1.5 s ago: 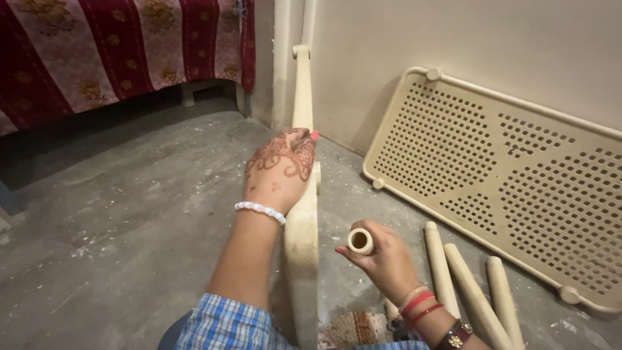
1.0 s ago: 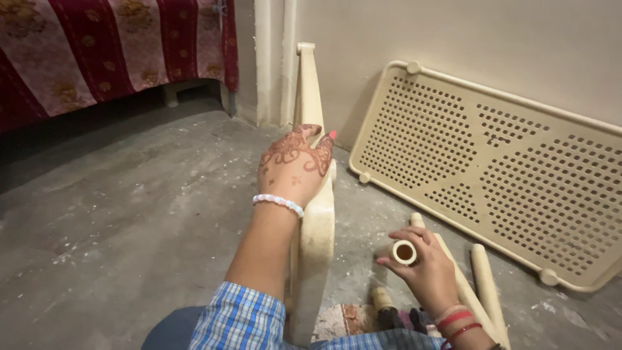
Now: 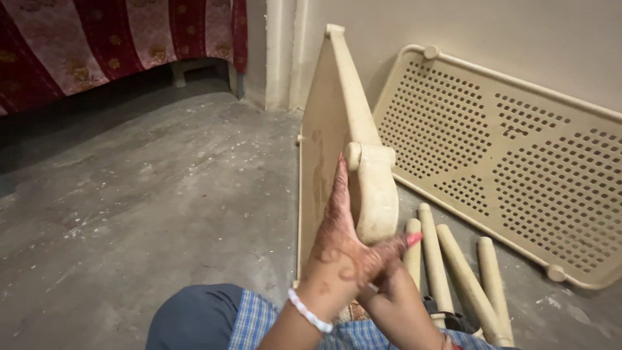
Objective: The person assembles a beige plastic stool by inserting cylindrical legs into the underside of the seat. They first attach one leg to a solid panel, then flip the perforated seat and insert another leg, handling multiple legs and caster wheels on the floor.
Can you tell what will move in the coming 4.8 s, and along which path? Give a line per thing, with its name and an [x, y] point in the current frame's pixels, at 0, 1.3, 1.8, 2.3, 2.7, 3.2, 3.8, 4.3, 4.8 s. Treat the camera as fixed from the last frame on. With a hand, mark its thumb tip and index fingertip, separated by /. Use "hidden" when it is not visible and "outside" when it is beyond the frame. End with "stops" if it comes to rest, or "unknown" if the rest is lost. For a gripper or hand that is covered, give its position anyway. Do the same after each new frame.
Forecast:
solid beige plastic panel: [340, 160] [332, 145] [342, 147] [321, 170] [276, 180] [251, 180] [245, 192] stops
left hand: [412, 237]/[336, 154] [339, 203]/[325, 168] [302, 245]/[295, 233] [257, 228]/[241, 222] [217, 227]/[200, 217] [222, 230]/[217, 220] [245, 254]/[241, 242] [259, 274]/[258, 262] [269, 277]/[272, 257]
right hand: [349, 285]/[353, 244] [319, 254]/[322, 241] [319, 216]/[323, 208] [317, 246]/[314, 243] [285, 247]/[283, 246] [256, 256]/[250, 261] [261, 257]/[248, 274] [296, 262]/[297, 269] [299, 284]/[310, 278]

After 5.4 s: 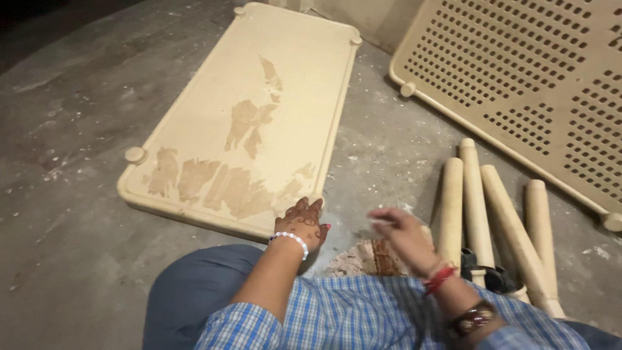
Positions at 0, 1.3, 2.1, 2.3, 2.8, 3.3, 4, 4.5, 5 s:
beige plastic tube leg: [451, 216] [366, 205] [311, 172] [333, 176] [398, 210] [448, 214] [617, 296] [599, 304] [615, 311]
beige plastic tube leg: [518, 236] [518, 236] [518, 236] [518, 236] [504, 228] [516, 225] outside outside outside
left hand: [324, 229]/[317, 202] [355, 230]/[370, 209] [330, 187]/[320, 185] [349, 199]/[333, 186] [424, 235]/[410, 223] [480, 243]/[467, 235] outside outside/[606, 317] outside
right hand: [377, 225]/[370, 214] [373, 227]/[380, 214] [408, 234]/[405, 223] [447, 231]/[448, 224] [502, 246]/[523, 232] [516, 239]/[528, 230] outside outside outside

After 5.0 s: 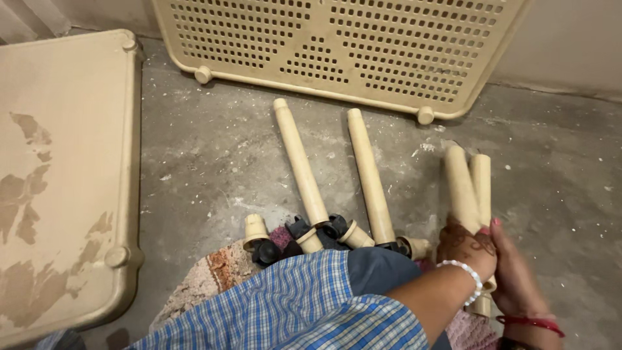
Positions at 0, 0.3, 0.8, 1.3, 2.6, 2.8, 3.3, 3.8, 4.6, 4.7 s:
beige plastic tube leg: [466, 209] [507, 198] [528, 219] [520, 224] [512, 224] [510, 224] [514, 225] [524, 231] [510, 249] [510, 249]
beige plastic tube leg: [481, 219] [481, 219] [504, 234] [495, 234] [492, 232] [492, 232] [494, 236] [494, 236] [488, 237] [487, 238]
left hand: [484, 234]/[458, 219] [505, 244]/[490, 209] [516, 266]/[495, 239] [512, 273]/[493, 252] [495, 248]/[478, 227] [495, 243]/[479, 224] [476, 220]/[466, 206] [475, 221]/[469, 207] stops
right hand: [493, 227]/[473, 232] [512, 226]/[505, 222] [520, 251]/[541, 241] [518, 250]/[538, 243] [491, 256]/[523, 241] [486, 250]/[519, 235] [484, 244]/[515, 230] [519, 254]/[545, 247] [517, 286]/[537, 279] [519, 287]/[539, 283]

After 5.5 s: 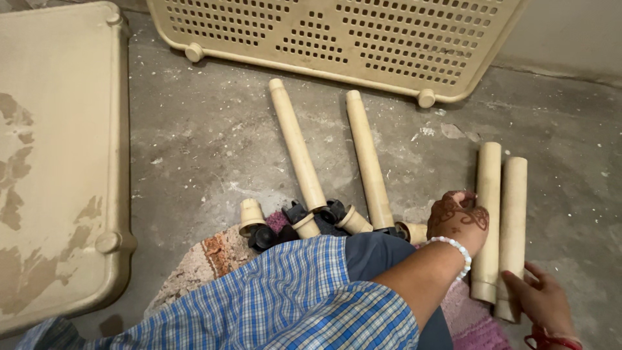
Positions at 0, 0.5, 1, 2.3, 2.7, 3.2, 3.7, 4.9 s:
beige plastic tube leg: [512, 236] [497, 238] [493, 222] stops
beige plastic tube leg: [487, 222] [459, 208] [464, 210] [466, 201] stops
beige plastic tube leg: [369, 160] [369, 160] [369, 160] [369, 160] [386, 162] [476, 158] [576, 220] [539, 246]
left hand: [478, 209]/[472, 198] [479, 206]/[470, 196] [478, 207]/[470, 197] [449, 179]/[444, 172] [455, 186]/[448, 171] [495, 207]/[482, 187] [568, 326]/[548, 286] [529, 268]/[520, 245]
right hand: [509, 273]/[522, 265] [491, 274]/[507, 269] [496, 268]/[511, 265] [392, 207]/[399, 190] [411, 206]/[417, 191] [512, 226]/[493, 217] [576, 293]/[563, 284] [522, 282]/[537, 278]

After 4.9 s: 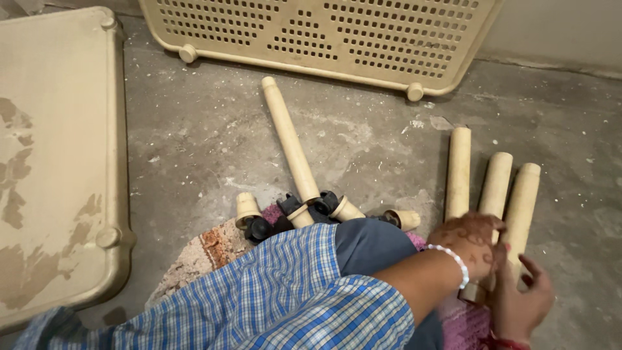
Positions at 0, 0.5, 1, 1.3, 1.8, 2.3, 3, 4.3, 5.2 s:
beige plastic tube leg: [290, 140] [290, 140] [278, 126] [286, 125] [336, 124] [464, 161] [475, 193] [478, 206] [478, 206]
beige plastic tube leg: [516, 228] [489, 213] stops
black caster wheel with beige socket: [401, 220] [401, 220] [401, 220] [401, 220] [401, 220] [401, 220] [401, 220] [440, 194] [288, 157]
left hand: [507, 250]/[501, 229] [368, 139]/[366, 131] [304, 158]/[285, 159] [312, 158]/[295, 167] [358, 141]/[335, 147] [522, 202]/[495, 185] [483, 236]/[476, 225] [448, 194]/[430, 183] [294, 159]/[287, 156]
right hand: [504, 266]/[519, 262] [377, 193]/[374, 183] [315, 177]/[309, 166] [305, 180]/[300, 177] [358, 172]/[355, 172] [444, 238]/[456, 228] [455, 255]/[487, 245] [443, 223]/[455, 199] [287, 145]/[294, 125]

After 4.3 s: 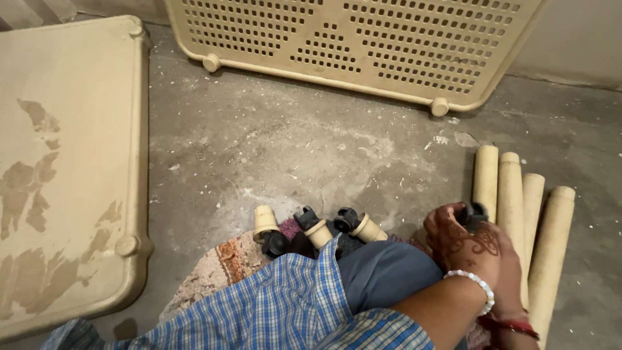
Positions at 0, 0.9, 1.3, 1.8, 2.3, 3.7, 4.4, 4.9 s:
black caster wheel with beige socket: [471, 219] [310, 172] [245, 211] [210, 239] [197, 248] [195, 256] stops
black caster wheel with beige socket: [269, 231] [269, 231] [262, 224] [227, 247] [192, 257] [152, 276] stops
black caster wheel with beige socket: [314, 227] [314, 227] [314, 227] [314, 227] [314, 227] [312, 205] [172, 225] [149, 258]
left hand: [483, 222]/[462, 208] [319, 175]/[310, 171] [249, 208]/[240, 207] [220, 236]/[205, 235] [196, 242]/[171, 239] [312, 200]/[308, 192] [194, 215]/[170, 211] [171, 251]/[144, 238]
right hand: [472, 248]/[486, 223] [317, 165]/[323, 143] [270, 228]/[272, 191] [246, 240]/[235, 225] [221, 260]/[211, 218] [307, 209]/[319, 198] [218, 240]/[196, 212] [299, 201]/[304, 188]

